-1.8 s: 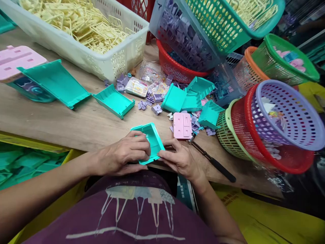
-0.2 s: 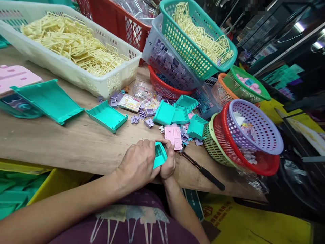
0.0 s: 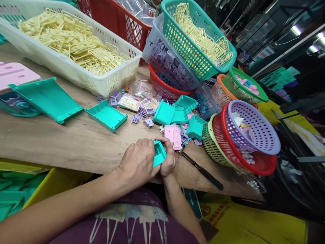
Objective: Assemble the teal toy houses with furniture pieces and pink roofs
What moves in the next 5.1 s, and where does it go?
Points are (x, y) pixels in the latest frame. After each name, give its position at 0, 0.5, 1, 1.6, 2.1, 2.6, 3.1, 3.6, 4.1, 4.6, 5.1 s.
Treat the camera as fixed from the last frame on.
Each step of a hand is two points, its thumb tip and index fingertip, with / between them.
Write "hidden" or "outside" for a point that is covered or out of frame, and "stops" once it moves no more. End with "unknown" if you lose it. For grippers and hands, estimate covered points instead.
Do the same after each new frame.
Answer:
teal toy house body: (159, 153) (146, 150) (145, 147) (146, 148) (147, 148) (154, 152) (156, 154) (150, 153) (149, 153) (150, 165) (145, 168)
left hand: (158, 159)/(153, 148) (146, 165)/(146, 132) (146, 142)/(151, 128) (149, 140)/(154, 126) (149, 140)/(153, 127) (156, 147)/(160, 132) (157, 144)/(163, 133) (143, 143)/(153, 133) (140, 143)/(150, 133) (140, 158)/(152, 142) (139, 178)/(145, 148)
right hand: (172, 144)/(157, 141) (173, 143)/(159, 133) (137, 159)/(161, 134) (145, 160)/(161, 135) (149, 160)/(162, 136) (156, 172)/(166, 144) (158, 172)/(168, 145) (145, 172)/(160, 144) (144, 173)/(158, 146) (139, 184)/(156, 162) (135, 210)/(155, 164)

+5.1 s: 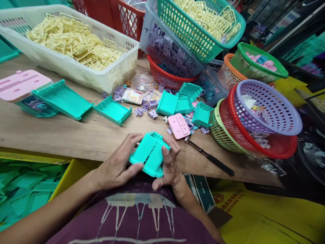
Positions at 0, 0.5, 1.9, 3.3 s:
teal toy house body: (150, 154) (153, 151) (157, 140) (151, 148)
left hand: (145, 163)/(149, 136) (155, 170)/(151, 134) (161, 157)/(150, 125) (155, 127)/(150, 139)
right hand: (145, 191)/(160, 149) (163, 154)/(167, 135) (154, 147)/(155, 117) (163, 134)/(166, 147)

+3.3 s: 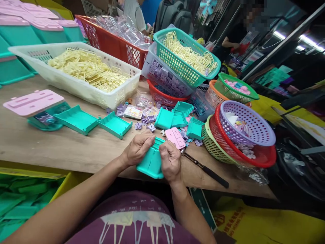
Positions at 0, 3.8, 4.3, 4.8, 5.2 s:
teal toy house body: (152, 159) (164, 143) (169, 138) (158, 144) (155, 138)
left hand: (155, 140)/(151, 151) (171, 143)/(168, 136) (166, 137)/(167, 134) (160, 156)/(155, 125) (160, 150)/(156, 126)
right hand: (162, 146)/(164, 158) (181, 139)/(166, 129) (168, 138)/(168, 130) (166, 138)/(167, 128) (149, 142)/(152, 129)

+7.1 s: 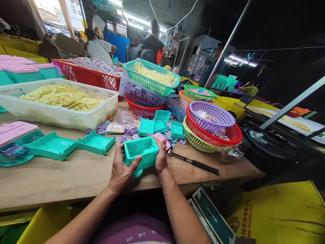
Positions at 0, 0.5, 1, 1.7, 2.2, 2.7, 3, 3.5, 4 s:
teal toy house body: (141, 153) (144, 155) (142, 154) (140, 154) (137, 156) (136, 156) (131, 159) (136, 161) (136, 161)
small black-handled hammer: (193, 163) (193, 163) (198, 164) (176, 157) (167, 159) (165, 161) (193, 156) (207, 165) (207, 165)

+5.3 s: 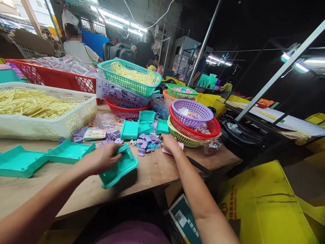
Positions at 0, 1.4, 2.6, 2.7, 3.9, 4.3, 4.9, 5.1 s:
teal toy house body: (119, 167) (120, 157) hidden hidden (126, 155) (125, 156) (119, 159) (119, 161)
small teal wall panel: (162, 127) (162, 127) (146, 131) (146, 129) (136, 138) (144, 136) stops
teal half-built house shell: (135, 129) (135, 129) (135, 129) (135, 129) (112, 136) stops
left hand: (121, 154)/(123, 156) (131, 151)/(130, 148) unknown
right hand: (162, 142)/(160, 139) (139, 139)/(137, 131) (140, 138)/(141, 127) (140, 133)/(142, 124) (139, 120)/(132, 121) unknown

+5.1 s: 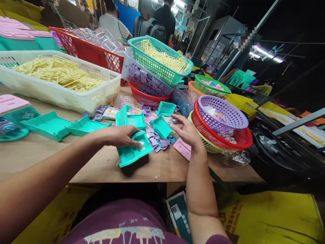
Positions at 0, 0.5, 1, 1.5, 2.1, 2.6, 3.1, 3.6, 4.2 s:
teal toy house body: (135, 149) (136, 153) (136, 154) (137, 155) (137, 158) (136, 159) (136, 159) (133, 157) (135, 150)
left hand: (145, 147)/(141, 139) (149, 152)/(141, 145) (149, 155)/(140, 146) (149, 155)/(140, 147) (148, 158)/(142, 147) (147, 155)/(143, 148) (147, 155)/(143, 148) (148, 166)/(145, 148) (138, 167)/(140, 155)
right hand: (172, 127)/(170, 117) (171, 156)/(168, 150) (182, 158)/(179, 156) (184, 158)/(183, 154) (174, 153)/(175, 146) (159, 150)/(157, 140) (158, 152)/(154, 141) (152, 158)/(148, 143) (144, 162)/(145, 145)

